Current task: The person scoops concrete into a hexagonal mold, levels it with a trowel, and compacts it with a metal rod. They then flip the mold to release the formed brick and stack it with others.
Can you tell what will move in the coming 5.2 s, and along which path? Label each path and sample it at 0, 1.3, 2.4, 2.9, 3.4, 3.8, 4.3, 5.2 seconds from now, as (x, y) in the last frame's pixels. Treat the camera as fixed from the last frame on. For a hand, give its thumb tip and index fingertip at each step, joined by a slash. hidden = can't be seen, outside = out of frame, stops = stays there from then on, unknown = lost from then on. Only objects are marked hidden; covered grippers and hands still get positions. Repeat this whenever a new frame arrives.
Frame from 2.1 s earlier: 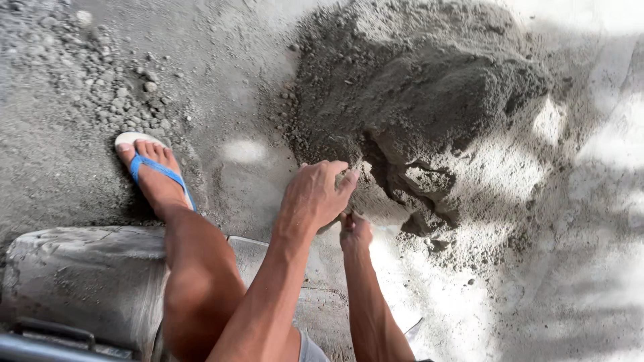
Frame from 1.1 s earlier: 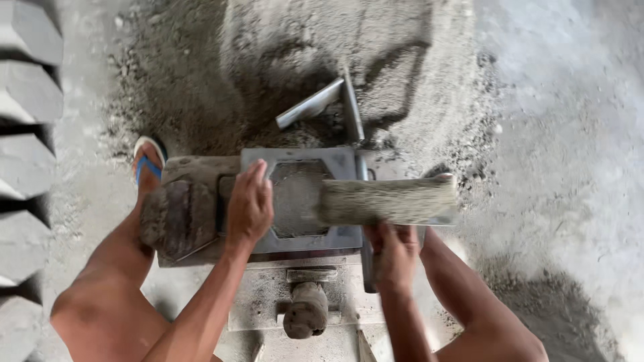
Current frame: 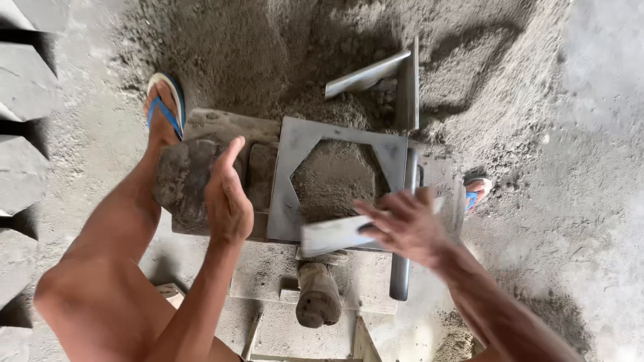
flat rectangular metal trowel: (354, 230) (404, 184) outside outside (486, 327) (500, 263) outside hidden
left hand: (226, 178)/(241, 143) (322, 174)/(316, 144) outside outside outside (611, 331)/(595, 318) (614, 340)/(599, 328) outside/(598, 356)
right hand: (376, 224)/(369, 200) (404, 199)/(417, 189) outside outside (473, 348)/(485, 344) (482, 285)/(481, 283) outside outside

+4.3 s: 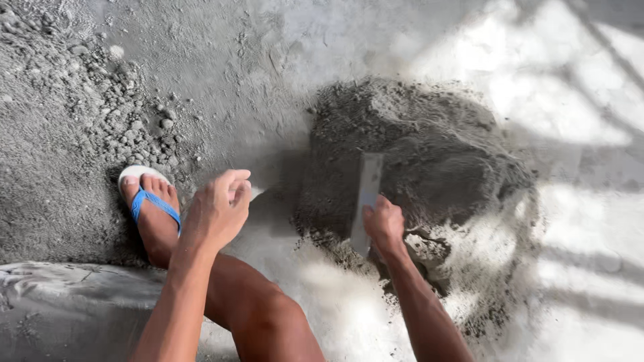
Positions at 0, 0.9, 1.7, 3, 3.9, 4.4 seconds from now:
left hand: (248, 190)/(249, 182) outside/(155, 339) outside outside outside outside
right hand: (366, 211)/(373, 211) (260, 273)/(281, 276) outside outside outside outside

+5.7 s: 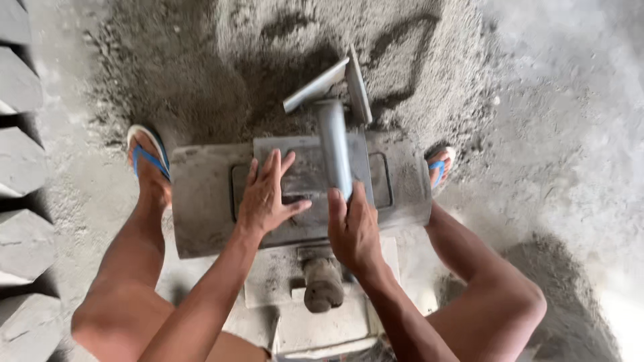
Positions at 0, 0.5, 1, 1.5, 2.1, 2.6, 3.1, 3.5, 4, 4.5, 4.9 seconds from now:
square metal mold with hexagonal cavity and handles: (312, 189) (312, 189) (312, 189) (312, 189) (312, 189) (312, 189) (312, 189) (314, 194) (312, 190) (341, 309) (324, 268)
metal rod: (340, 181) (335, 218) (341, 206) (338, 215) (332, 217) (427, 183) (429, 178) (426, 191) stops
dark hexagonal press plate with handle: (308, 185) (315, 186) (315, 186) (315, 186) (315, 186) (315, 186) (315, 186) (315, 186) (313, 190) (343, 317) (331, 318)
left hand: (312, 213)/(282, 160) (315, 210)/(285, 160) (307, 218)/(269, 171) (308, 213)/(275, 168) (310, 213)/(278, 170) (406, 166)/(406, 145) (341, 129)/(344, 117) (233, 170)/(237, 183) (236, 168)/(233, 182) (258, 286)/(262, 301) (268, 265)/(270, 275)
right hand: (324, 196)/(332, 218) (324, 217)/(330, 245) (330, 214)/(332, 226) (324, 216)/(329, 241) (324, 216)/(328, 237) (417, 187)/(428, 200) (422, 185)/(437, 180) (375, 157)/(374, 156) (371, 156)/(371, 157) (407, 265)/(402, 265) (380, 258)/(378, 255)

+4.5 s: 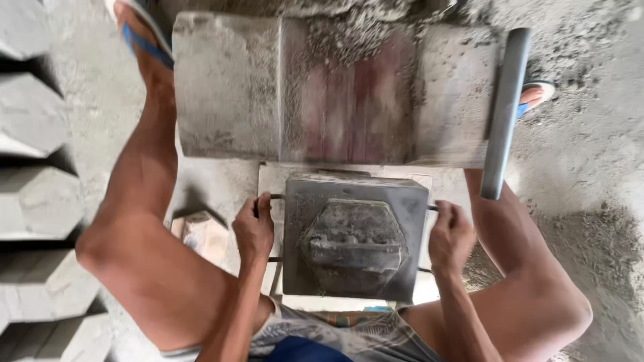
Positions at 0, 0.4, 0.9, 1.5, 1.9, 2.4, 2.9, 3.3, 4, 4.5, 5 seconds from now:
square metal mold with hexagonal cavity and handles: (353, 237) (341, 192) (324, 204) (324, 204) (324, 204) (324, 204) (324, 204) (324, 204) hidden hidden hidden
dark hexagonal press plate with handle: (353, 246) (340, 244) (342, 239) (315, 213) (193, 103) (193, 102) (193, 102) (193, 102) hidden hidden hidden
fresh hexagonal concrete brick: hidden (343, 202) (343, 202) (343, 202) (343, 202) (343, 202) (343, 230) (321, 173) hidden hidden outside
left hand: (264, 196)/(267, 213) (279, 178)/(280, 189) (340, 271)/(338, 229) (310, 241)/(305, 206) (205, 115)/(177, 108) (223, 183)/(260, 175) (265, 200)/(306, 192) (143, 140)/(216, 107) unknown
right hand: (443, 204)/(435, 203) (407, 192)/(405, 189) (352, 273)/(360, 233) (326, 238)/(320, 205) (208, 96)/(189, 93) (412, 157)/(402, 144) (405, 206)/(370, 203) (406, 118)/(344, 133) unknown

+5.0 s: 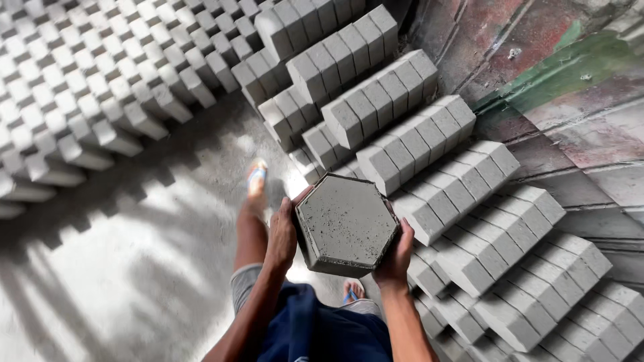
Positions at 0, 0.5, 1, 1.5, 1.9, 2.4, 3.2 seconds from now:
fresh hexagonal concrete brick: (346, 224) (275, 174) (293, 188) (305, 188) (303, 186) (303, 185) (302, 194)
left hand: (289, 207)/(311, 199) (263, 92)/(280, 105) (282, 155)/(282, 157) (294, 162)/(293, 161) (295, 155)/(294, 162) (294, 152)/(294, 157) (268, 166)/(264, 168)
right hand: (402, 218)/(386, 208) (316, 169)/(308, 165) (319, 178)/(314, 178) (326, 166)/(324, 182) (324, 160)/(323, 176) (324, 166)/(324, 178) (314, 186)/(314, 185)

